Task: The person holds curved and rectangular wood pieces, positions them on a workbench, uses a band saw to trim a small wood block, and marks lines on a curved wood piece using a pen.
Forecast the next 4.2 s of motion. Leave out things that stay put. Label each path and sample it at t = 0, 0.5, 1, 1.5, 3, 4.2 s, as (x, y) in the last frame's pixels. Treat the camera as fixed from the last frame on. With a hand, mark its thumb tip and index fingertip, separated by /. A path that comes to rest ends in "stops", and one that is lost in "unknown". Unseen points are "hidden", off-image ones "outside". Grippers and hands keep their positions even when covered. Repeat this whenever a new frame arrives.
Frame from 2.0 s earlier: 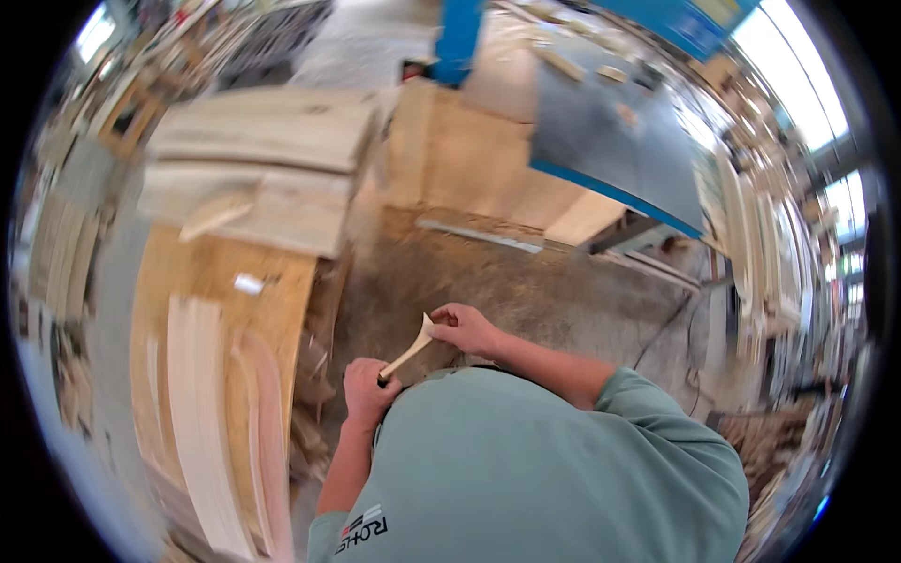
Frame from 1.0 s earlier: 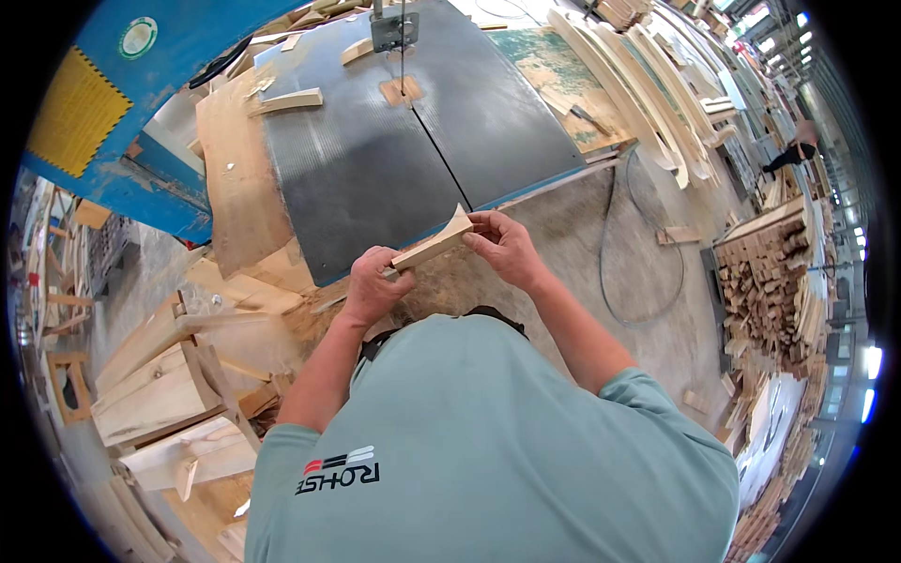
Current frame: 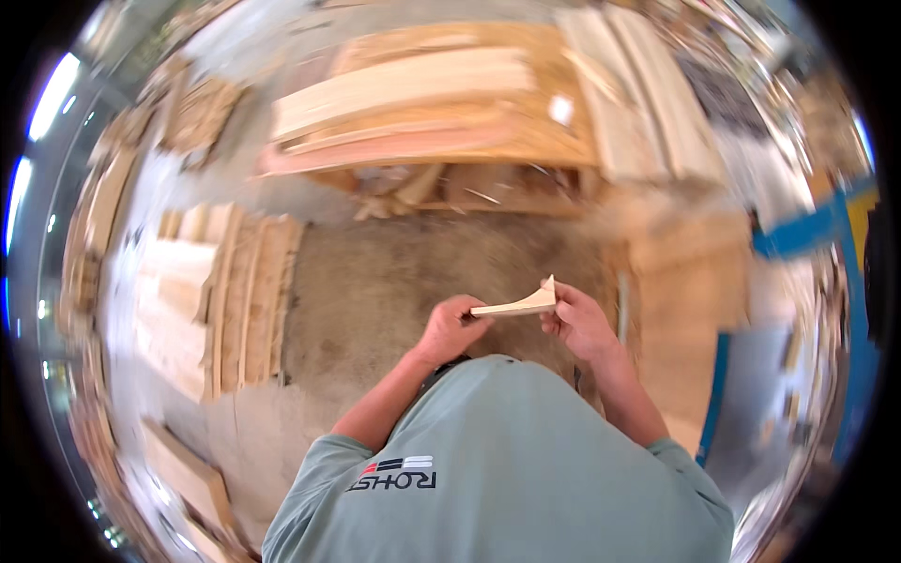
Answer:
small curved wood block: (520, 305) (323, 233) (279, 172) stops
left hand: (487, 320)/(485, 313) (330, 262)/(339, 261) (258, 209)/(260, 212) (273, 175)/(277, 159) stops
right hand: (556, 302)/(540, 285) (321, 249)/(329, 253) (283, 171)/(286, 172) (297, 173)/(297, 164) (297, 173)/(298, 168) (294, 179)/(297, 175)

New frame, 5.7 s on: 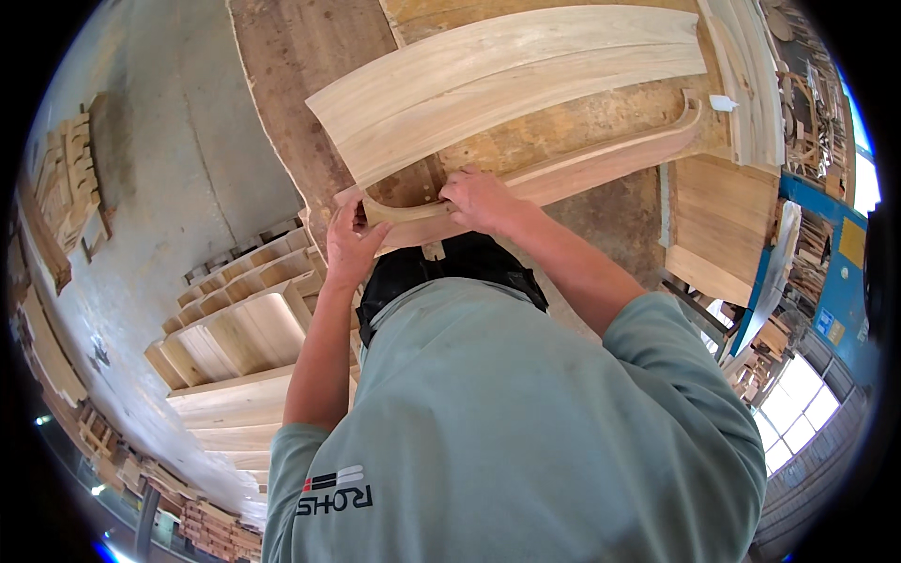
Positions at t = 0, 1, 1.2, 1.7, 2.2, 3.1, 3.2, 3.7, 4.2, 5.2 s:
small curved wood block: (398, 213) (383, 213) (382, 213) (382, 215) (400, 218) (397, 218) (402, 216) (485, 247) (681, 321) (735, 324)
left hand: (389, 225)/(367, 198) (388, 225)/(365, 193) (389, 224)/(364, 193) (389, 229)/(367, 196) (390, 230)/(368, 202) (390, 234)/(368, 197) (387, 231)/(369, 195) (466, 260)/(459, 240) (669, 327)/(680, 315) (735, 314)/(732, 313)
right hand: (455, 213)/(451, 202) (407, 229)/(396, 207) (407, 227)/(397, 207) (409, 231)/(400, 213) (468, 225)/(458, 197) (454, 219)/(442, 196) (472, 225)/(462, 197) (524, 287)/(527, 261) (680, 322)/(677, 306) (731, 335)/(738, 335)

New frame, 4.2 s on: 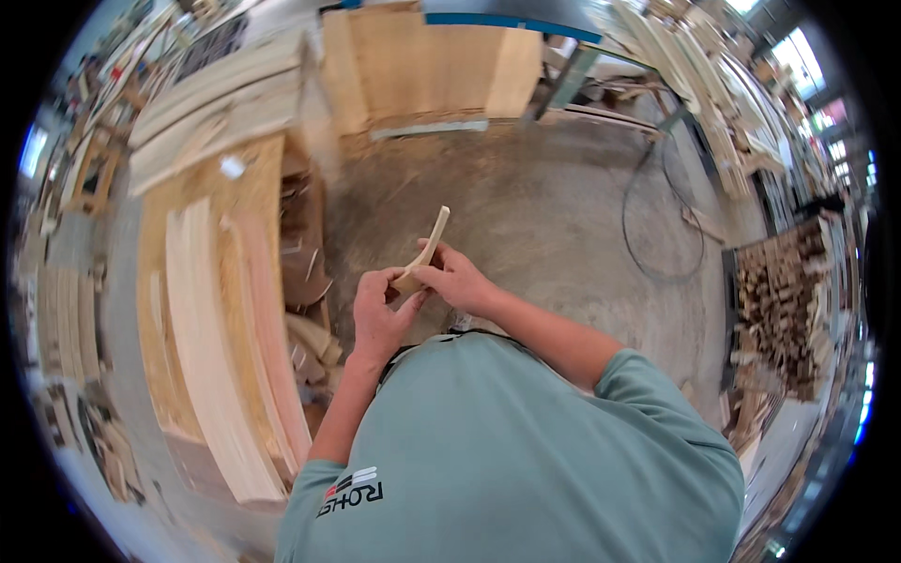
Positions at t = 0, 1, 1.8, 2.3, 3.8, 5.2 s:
small curved wood block: (425, 255) (533, 54) outside (514, 3) outside (509, 15)
left hand: (417, 292)/(400, 274) (521, 53)/(519, 59) (526, 24)/(527, 29) (509, 15)/(506, 21) outside (496, 11)/(488, 9)
right hand: (418, 265)/(417, 248) (546, 62)/(549, 46) (521, 7)/(520, 0) (528, 11)/(524, 2) (522, 1)/outside (520, 18)/(507, 21)

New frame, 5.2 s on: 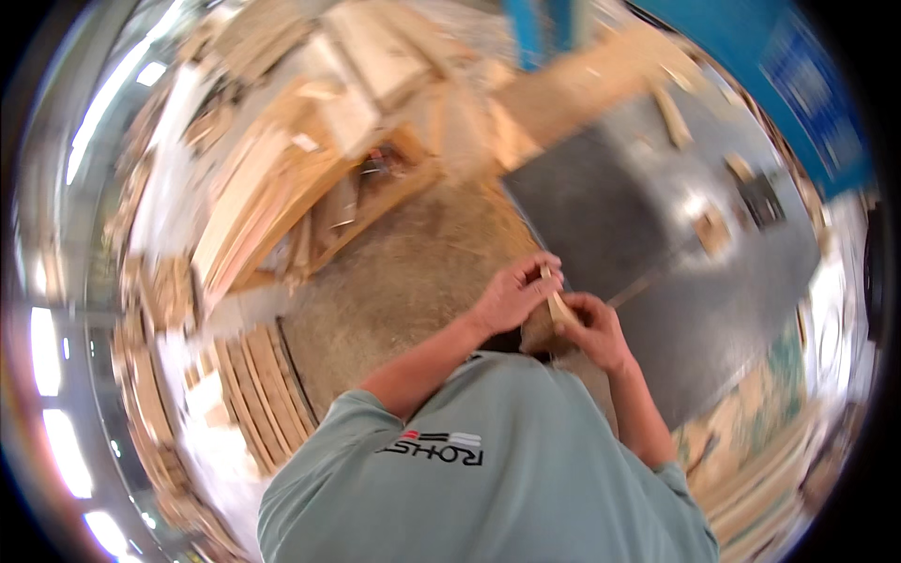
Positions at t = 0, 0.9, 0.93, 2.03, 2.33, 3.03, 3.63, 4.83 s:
small curved wood block: (558, 304) (266, 337) (262, 330) (208, 302) (213, 303) (224, 305) stops
left hand: (546, 283)/(554, 267) (244, 344)/(249, 336) (240, 345)/(243, 338) (209, 301)/(211, 298) (212, 304)/(217, 300) (220, 313)/(219, 302) stops
right hand: (555, 326)/(556, 303) (274, 344)/(271, 328) (268, 336)/(266, 321) (215, 294)/(222, 288) (216, 305)/(218, 301) (231, 304)/(229, 296) stops

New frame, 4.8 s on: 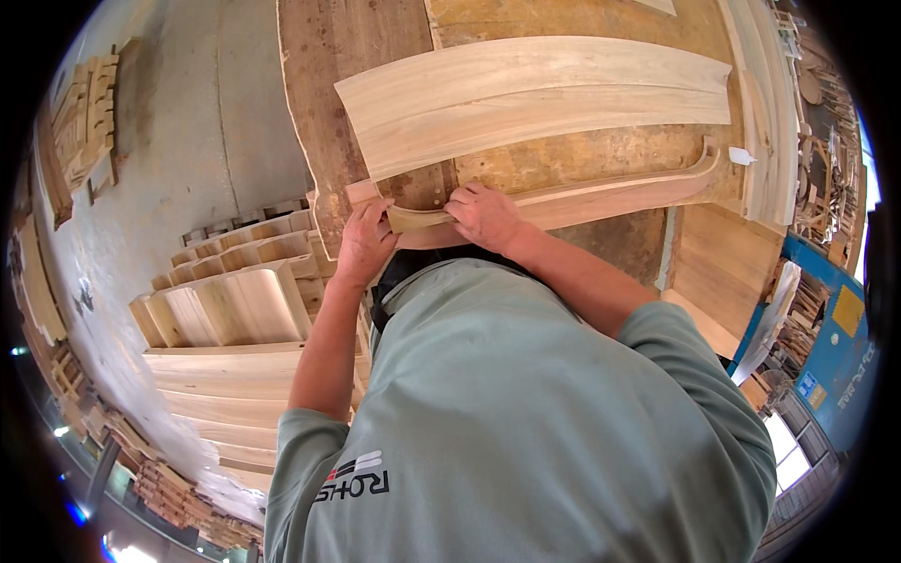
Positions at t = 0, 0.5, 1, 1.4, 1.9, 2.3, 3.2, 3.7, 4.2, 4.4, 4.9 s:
small curved wood block: (415, 218) (415, 218) (414, 217) (417, 215) (414, 219) (408, 220) (402, 220) (403, 220) (403, 221) (392, 219) (393, 217)
thin dark pen: hidden hidden hidden (465, 209) (467, 208) hidden hidden hidden (441, 196) (412, 193) (408, 188)
left hand: (397, 229)/(390, 200) (395, 226)/(389, 196) (403, 228)/(390, 217) (403, 221)/(394, 219) (405, 220)/(397, 218) (406, 217)/(399, 216) stops
right hand: (454, 222)/(457, 216) (454, 223)/(457, 215) (455, 222)/(458, 216) (463, 222)/(454, 203) (460, 222)/(454, 206) (443, 219)/(439, 208) (439, 218)/(437, 214) (439, 219)/(436, 210) (437, 216)/(442, 203) (407, 205)/(417, 207) (403, 199)/(407, 199)

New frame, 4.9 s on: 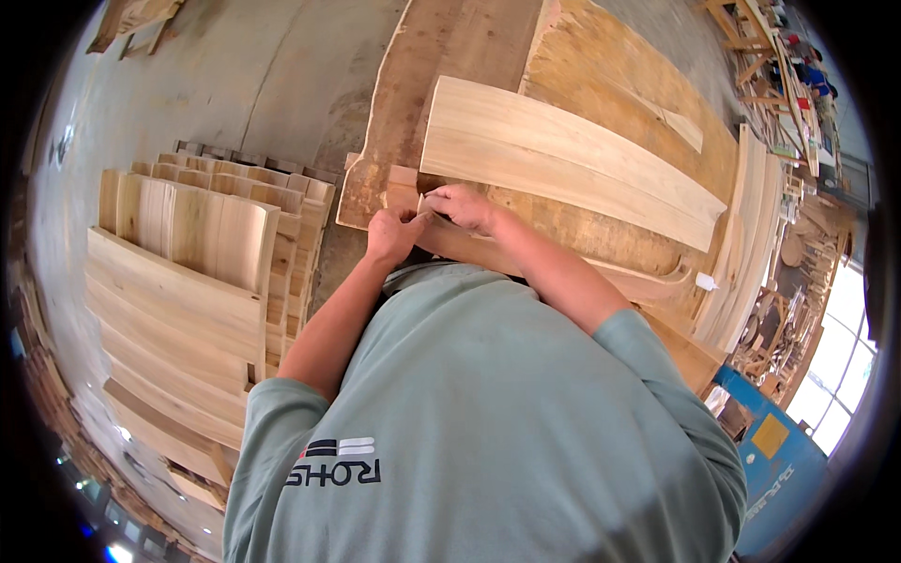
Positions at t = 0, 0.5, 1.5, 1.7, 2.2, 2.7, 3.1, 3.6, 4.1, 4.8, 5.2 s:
small curved wood block: (425, 208) (449, 219) (457, 218) (457, 218) (457, 218) (457, 218) (457, 218) hidden hidden hidden hidden
left hand: (429, 216)/(415, 217) (423, 219)/(410, 218) (409, 214)/(379, 217) (400, 215)/(382, 218) (394, 231)/(394, 202) (390, 221)/(384, 215) (357, 199)/(354, 205) (512, 142)/(490, 135) (676, 288)/(671, 266) (653, 470)/(656, 460) (656, 483)/(659, 476)
right hand: (427, 201)/(426, 205) (489, 228)/(487, 218) (605, 292)/(605, 297) (606, 288)/(596, 294) (587, 271)/(584, 278) (586, 304)/(584, 304) (626, 299)/(622, 300) (607, 312)/(602, 311) (497, 393)/(493, 394) (500, 453)/(494, 451) (496, 457)/(493, 455)

